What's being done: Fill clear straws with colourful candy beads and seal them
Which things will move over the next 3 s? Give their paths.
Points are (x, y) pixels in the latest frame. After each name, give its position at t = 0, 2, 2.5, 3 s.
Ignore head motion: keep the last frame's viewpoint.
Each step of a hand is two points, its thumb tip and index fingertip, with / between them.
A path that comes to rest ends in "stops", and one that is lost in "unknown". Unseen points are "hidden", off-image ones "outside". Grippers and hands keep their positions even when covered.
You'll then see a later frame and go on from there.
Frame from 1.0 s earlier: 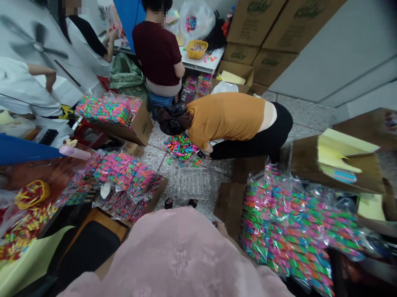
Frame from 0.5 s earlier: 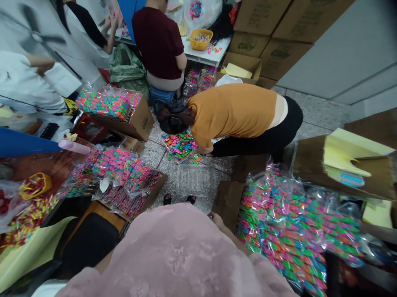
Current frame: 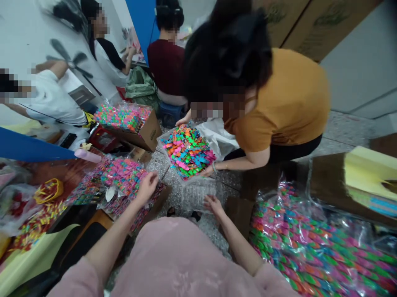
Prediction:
clear plastic tray of colourful toys: (188, 151) outside outside outside
left hand: (158, 176)/(159, 173) outside outside outside

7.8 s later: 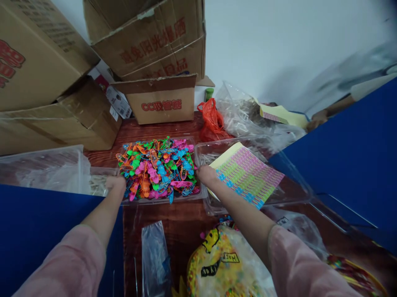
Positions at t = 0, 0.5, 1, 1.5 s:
right hand: (198, 170)/(200, 172) (200, 167)/(203, 165) (198, 169)/(202, 168) (202, 210)/(199, 210)

